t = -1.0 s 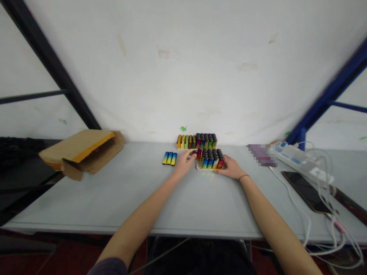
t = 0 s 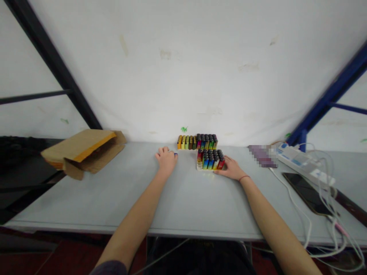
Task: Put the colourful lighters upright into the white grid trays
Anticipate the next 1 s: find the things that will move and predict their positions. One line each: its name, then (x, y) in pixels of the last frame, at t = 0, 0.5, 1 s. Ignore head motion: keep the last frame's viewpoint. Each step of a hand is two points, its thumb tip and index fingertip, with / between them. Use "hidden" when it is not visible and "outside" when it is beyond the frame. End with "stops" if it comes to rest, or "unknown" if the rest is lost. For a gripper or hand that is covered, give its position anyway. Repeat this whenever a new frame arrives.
blue-yellow gradient lighter: (175, 155) (187, 160) (187, 157)
left hand: (177, 154)/(176, 155) (188, 162)/(188, 164) (191, 153)/(190, 153)

